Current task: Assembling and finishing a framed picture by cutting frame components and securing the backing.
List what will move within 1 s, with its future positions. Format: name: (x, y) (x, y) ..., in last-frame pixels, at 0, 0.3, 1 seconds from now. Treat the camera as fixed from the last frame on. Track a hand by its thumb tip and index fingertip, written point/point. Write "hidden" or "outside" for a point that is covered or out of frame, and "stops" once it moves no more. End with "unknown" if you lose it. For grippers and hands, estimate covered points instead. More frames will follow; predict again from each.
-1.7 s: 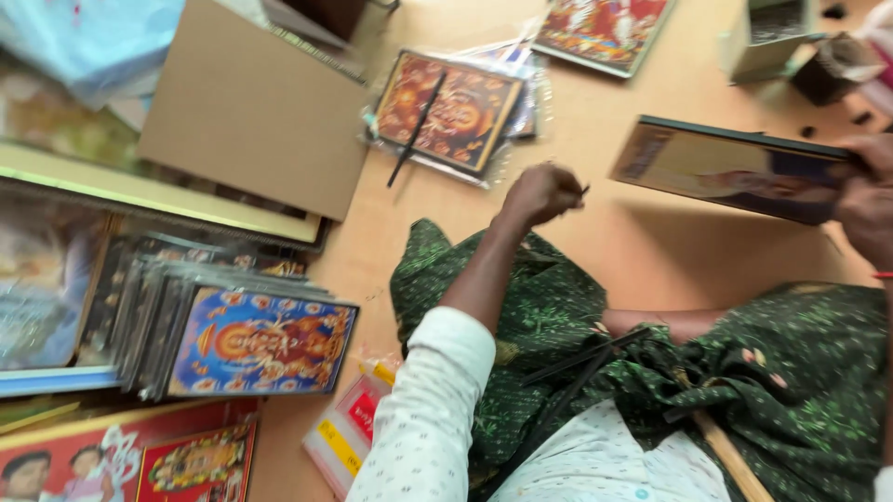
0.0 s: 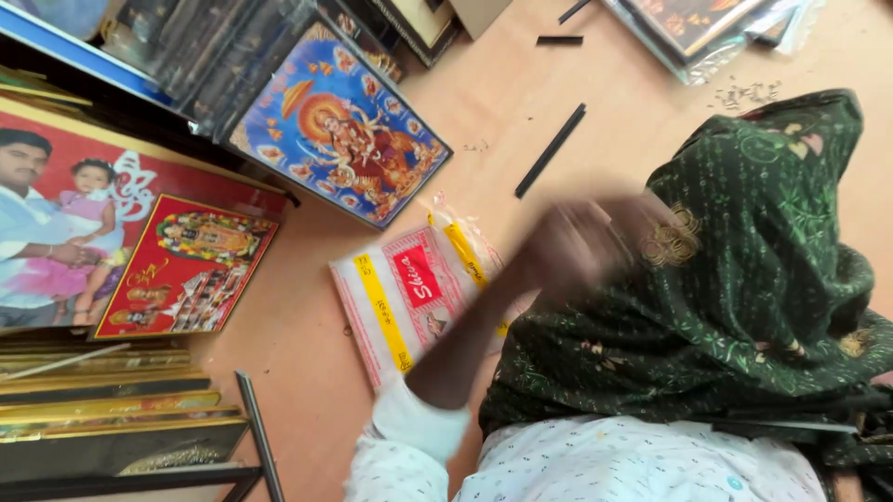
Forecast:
left hand: (617, 237)/(653, 230) (548, 171)/(535, 159) (745, 79)/(752, 63)

